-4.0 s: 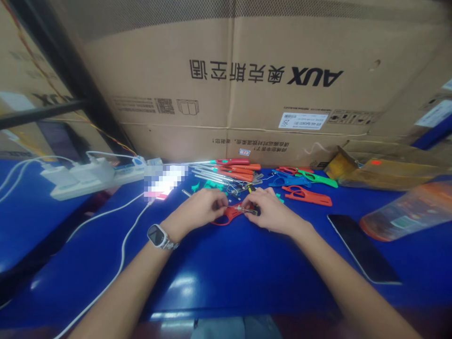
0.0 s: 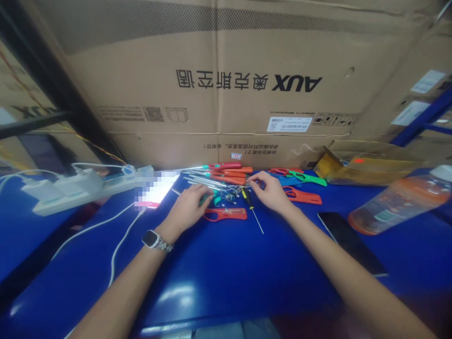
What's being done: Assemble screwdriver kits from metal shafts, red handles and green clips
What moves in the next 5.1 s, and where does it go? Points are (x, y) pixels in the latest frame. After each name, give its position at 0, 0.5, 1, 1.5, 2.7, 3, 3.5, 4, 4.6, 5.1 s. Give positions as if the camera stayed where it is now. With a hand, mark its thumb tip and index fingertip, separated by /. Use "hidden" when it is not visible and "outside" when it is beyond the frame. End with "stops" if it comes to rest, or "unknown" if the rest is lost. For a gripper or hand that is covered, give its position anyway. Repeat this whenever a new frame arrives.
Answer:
metal shaft with attached mechanism: hidden hidden hidden (258, 180) (221, 188) (210, 193) (207, 209) (210, 211) (210, 210) (202, 213)
left hand: (211, 197)/(213, 198) (233, 192)/(234, 195) (229, 194)/(229, 197) (242, 188)/(241, 192) (225, 183)/(224, 189) (206, 187)/(209, 188) (188, 207)/(202, 202) (193, 209)/(199, 207) (197, 211)/(204, 211) (202, 214)/(207, 214)
right hand: (251, 183)/(247, 185) (255, 192)/(253, 190) (250, 188)/(250, 190) (273, 179)/(267, 179) (232, 201)/(232, 195) (223, 206)/(222, 200) (230, 205)/(224, 207) (238, 204)/(226, 201) (240, 203)/(228, 202) (234, 208)/(226, 202)

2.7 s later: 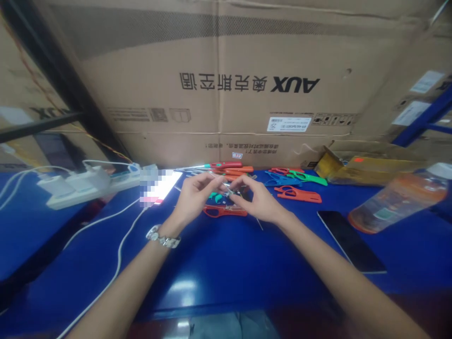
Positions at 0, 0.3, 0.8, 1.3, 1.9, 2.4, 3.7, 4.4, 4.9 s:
metal shaft with attached mechanism: (221, 184) (210, 189) (208, 205) (211, 207) (210, 206) (202, 209) (178, 205) stops
left hand: (224, 179)/(224, 185) (206, 183)/(209, 184) (190, 202)/(203, 198) (195, 205)/(200, 203) (198, 207)/(205, 207) (203, 210)/(207, 210) (226, 216)/(227, 209) (221, 206)/(224, 209) (220, 210)/(222, 209)
right hand: (231, 196)/(231, 191) (222, 202)/(222, 196) (230, 201)/(224, 203) (237, 201)/(226, 198) (239, 200)/(228, 199) (234, 204)/(226, 199) (233, 210)/(232, 211) (230, 212)/(228, 211) (228, 211)/(228, 213)

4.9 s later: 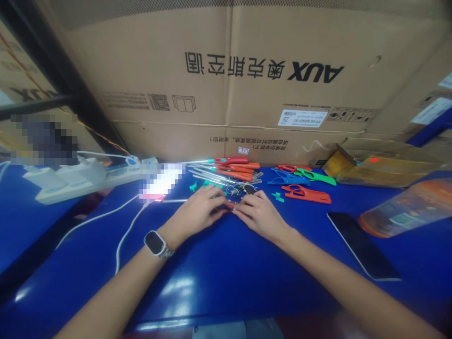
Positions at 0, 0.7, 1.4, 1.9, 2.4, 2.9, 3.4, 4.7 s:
metal shaft with attached mechanism: (179, 201) (179, 201) (179, 202) (181, 203) (178, 205) (182, 206) (192, 208) (177, 211)
left hand: (227, 209)/(229, 208) (228, 209)/(228, 210) (229, 209)/(228, 209) (229, 210)/(230, 214) (230, 217)/(230, 213) (233, 218)/(231, 221) (199, 209)/(202, 204) (215, 209)/(213, 214)
right hand: (235, 211)/(234, 212) (239, 213)/(234, 213) (243, 217)/(233, 213) (247, 215)/(237, 211) (244, 220)/(231, 214) (242, 225)/(233, 219) (240, 221)/(230, 212) (213, 215)/(209, 211)

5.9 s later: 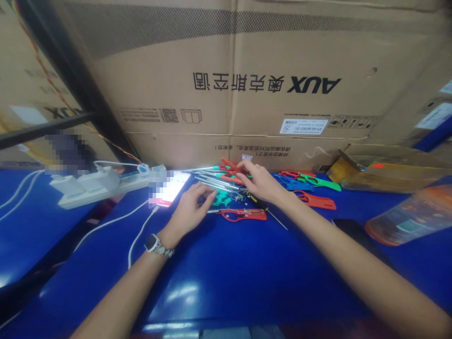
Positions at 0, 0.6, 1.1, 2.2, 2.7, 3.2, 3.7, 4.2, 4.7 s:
red lighter casing half (base): (244, 215) (244, 215) (253, 220) (237, 216) (234, 215) (233, 217) (233, 219) (230, 217) (238, 200)
metal shaft with attached mechanism: (210, 212) (210, 212) (188, 214) (212, 211) (208, 213) (204, 213) (205, 204) (206, 194) (207, 184)
red lighter casing half (cover): (235, 172) (245, 203) (253, 218) (236, 209) (234, 213) (234, 215) (234, 217) (230, 215) (237, 199)
left hand: (216, 193)/(217, 194) (222, 204)/(224, 194) (236, 223)/(238, 220) (213, 208)/(217, 205) (214, 213)/(220, 215) (211, 216)/(220, 213) (218, 215)/(218, 217) (219, 215)/(217, 215) (214, 190)/(209, 173)
right hand: (238, 175)/(235, 173) (241, 210)/(240, 198) (269, 224)/(251, 209) (232, 223)/(232, 201) (231, 223)/(230, 208) (229, 225)/(228, 212) (228, 224)/(228, 213) (229, 229)/(234, 215) (233, 203)/(233, 204)

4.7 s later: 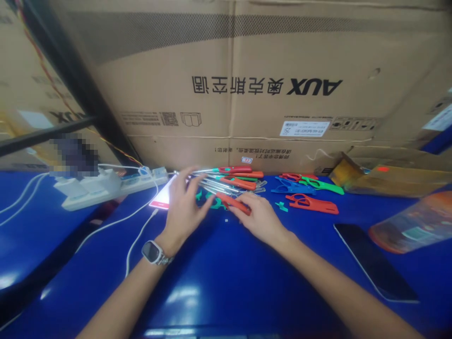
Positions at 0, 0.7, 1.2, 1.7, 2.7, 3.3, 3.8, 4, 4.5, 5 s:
red lighter casing half (base): (236, 204) (233, 210) (224, 215) (190, 227) (211, 206) (211, 208) (219, 210) (220, 210) (218, 205) (223, 207)
metal shaft with attached mechanism: (206, 186) (215, 156) (217, 152) (213, 158) (239, 189) (237, 192) (252, 185) (255, 187) (261, 184) (259, 182)
red lighter casing half (cover): (236, 202) (234, 209) (225, 215) (189, 227) (210, 205) (210, 207) (219, 208) (220, 209) (218, 203) (223, 205)
small green collar clip: hidden hidden hidden (232, 200) (260, 179) (254, 183) (229, 201) (227, 203) (235, 199) (233, 200)
left hand: (212, 193)/(207, 177) (227, 175)/(234, 188) (229, 181)/(232, 188) (216, 184)/(206, 197) (221, 204)/(214, 213) (224, 205)/(217, 214) (225, 212)/(224, 209) (224, 214)/(226, 204) (228, 207)/(224, 212) (229, 202)/(226, 214)
right hand: (231, 206)/(231, 207) (228, 206)/(223, 213) (232, 208)/(229, 221) (236, 203)/(231, 202) (261, 175)/(257, 176) (254, 181)/(256, 181) (226, 202)/(229, 199) (223, 207)/(228, 205) (232, 196)/(235, 198) (229, 200)/(234, 202)

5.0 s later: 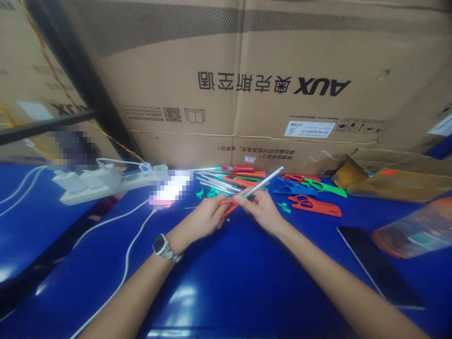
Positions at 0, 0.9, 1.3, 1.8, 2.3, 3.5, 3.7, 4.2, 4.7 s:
red lighter casing half (base): (227, 206) (235, 205) (243, 198) (235, 216) (239, 219) (236, 221) stops
black and yellow screwdriver: (269, 210) (269, 210) (267, 208) (265, 205) (263, 203) (249, 185) (250, 186) (266, 183) (268, 182)
metal shaft with attached mechanism: (264, 182) (262, 148) (204, 162) (182, 212) (168, 228) hidden hidden (172, 227) (172, 227)
red lighter casing half (cover): (227, 204) (233, 204) (243, 197) (235, 214) (239, 218) stops
small green collar clip: (237, 199) (250, 170) (222, 181) hidden hidden (209, 225) (209, 225) hidden hidden
left hand: (232, 201)/(229, 213) (231, 195)/(231, 229) (221, 192)/(216, 214) (236, 224)/(238, 210) (232, 226)/(232, 214) (223, 198)/(223, 201) (223, 199)/(224, 202) (232, 204)/(231, 205) (232, 203)/(231, 207)
right hand: (233, 198)/(237, 201) (231, 194)/(229, 198) (235, 203)/(242, 203) (235, 223)/(235, 210) (258, 204)/(254, 202) (240, 183)/(243, 187) (240, 185)/(242, 189) (257, 178)/(255, 185) (257, 179)/(254, 187)

